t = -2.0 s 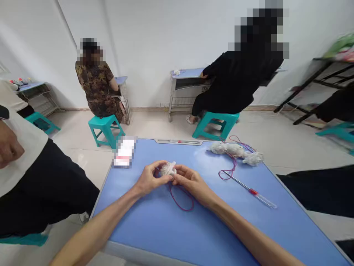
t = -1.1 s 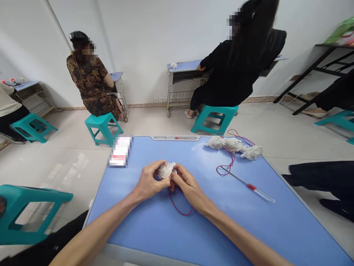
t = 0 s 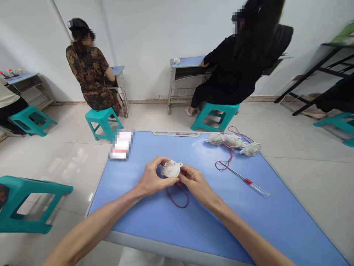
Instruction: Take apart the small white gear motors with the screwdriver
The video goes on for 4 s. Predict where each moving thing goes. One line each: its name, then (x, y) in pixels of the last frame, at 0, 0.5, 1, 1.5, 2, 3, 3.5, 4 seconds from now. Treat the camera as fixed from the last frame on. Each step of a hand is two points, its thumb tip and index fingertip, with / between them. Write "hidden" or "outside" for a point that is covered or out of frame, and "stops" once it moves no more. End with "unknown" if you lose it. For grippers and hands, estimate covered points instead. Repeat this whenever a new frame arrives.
screwdriver with clear and red handle: (247, 182) (247, 182) (247, 182) (247, 182) (249, 179) (255, 172) (203, 151) (186, 157)
right hand: (170, 173)/(171, 173) (179, 172)/(175, 170) (194, 157)/(191, 151) (192, 155)/(192, 151) (226, 162)/(227, 153) (254, 177)/(240, 167) (201, 150)/(199, 141) (186, 156)/(184, 146)

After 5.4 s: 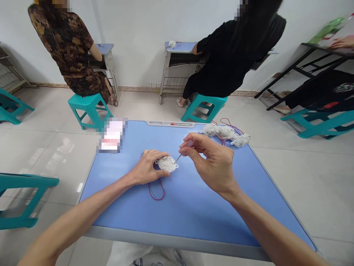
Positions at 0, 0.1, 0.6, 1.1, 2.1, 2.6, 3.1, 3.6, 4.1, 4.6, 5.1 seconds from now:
right hand: (184, 146)/(182, 143) (184, 146)/(182, 144) (189, 145)/(182, 140) (184, 145)/(185, 137) (185, 146)/(182, 142) (189, 151)/(182, 145) (189, 151)/(188, 138) (185, 150)/(179, 146) (185, 149)/(178, 146) (187, 150)/(179, 144) (191, 148)/(181, 139)

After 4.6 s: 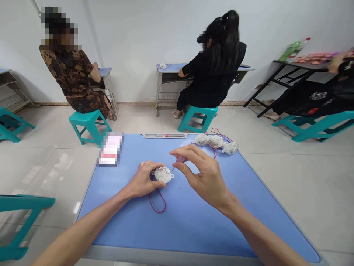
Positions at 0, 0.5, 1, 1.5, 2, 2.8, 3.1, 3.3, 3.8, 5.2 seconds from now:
screwdriver with clear and red handle: (177, 163) (177, 162) (179, 162) (208, 182) (206, 181) (199, 171) stops
right hand: (177, 161)/(170, 155) (181, 159)/(170, 151) (187, 158)/(175, 150) (218, 193)/(208, 195) (218, 199)/(205, 197) (172, 174)/(172, 175) (171, 173)/(171, 176) (171, 173)/(170, 177) (172, 173)/(169, 173) (171, 173)/(171, 177)

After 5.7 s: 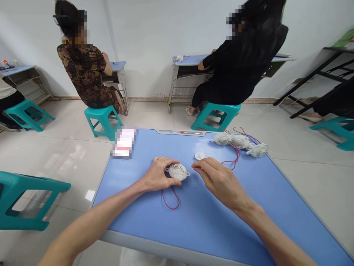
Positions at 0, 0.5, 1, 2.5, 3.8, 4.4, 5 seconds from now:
screwdriver with clear and red handle: hidden hidden hidden (246, 178) (187, 167) (186, 168) (183, 165)
tiny dark screw: (193, 168) (196, 171) (197, 171) stops
left hand: (183, 186)/(182, 165) (181, 182)/(180, 163) (184, 185)/(179, 164) (182, 183)/(178, 164) stops
right hand: (198, 167)/(191, 169) (200, 170)/(195, 172) (201, 170)/(196, 171) (250, 182)/(252, 169) (190, 167)/(182, 158) (182, 166)/(177, 163) (184, 160)/(180, 160)

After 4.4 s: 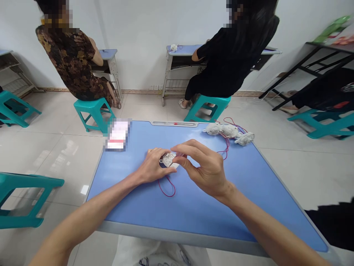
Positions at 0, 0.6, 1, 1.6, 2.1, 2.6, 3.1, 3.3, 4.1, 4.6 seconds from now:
screwdriver with clear and red handle: (179, 157) (176, 155) (177, 152) (179, 152) (184, 150) (176, 153) (178, 154) (176, 155) (204, 154) (221, 179)
left hand: (176, 169)/(173, 158) (176, 171)/(174, 157) (175, 169)/(174, 157) (176, 169)/(173, 156) (172, 162)/(171, 158) (173, 167)/(173, 156) (175, 169)/(173, 157) (174, 168)/(173, 159) (176, 171)/(173, 156) (176, 171)/(173, 157)
right hand: (175, 156)/(171, 153) (177, 150)/(173, 150) (180, 148)/(168, 144) (183, 147)/(175, 141) (177, 146)/(169, 143) (176, 152)/(168, 149) (181, 151)/(171, 142) (175, 152)/(170, 149) (214, 157)/(210, 143) (233, 191)/(220, 193)

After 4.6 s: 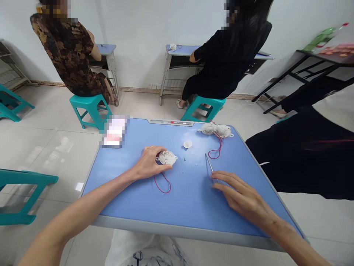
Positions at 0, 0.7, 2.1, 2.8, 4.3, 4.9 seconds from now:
screwdriver with clear and red handle: (213, 175) (213, 173) (213, 176) (205, 152) (176, 151) (176, 152)
right hand: (224, 186)/(211, 189) (169, 162)/(169, 163) (205, 176)/(213, 173) (213, 150)/(214, 149) (179, 147)/(177, 147) (177, 150)/(176, 145)

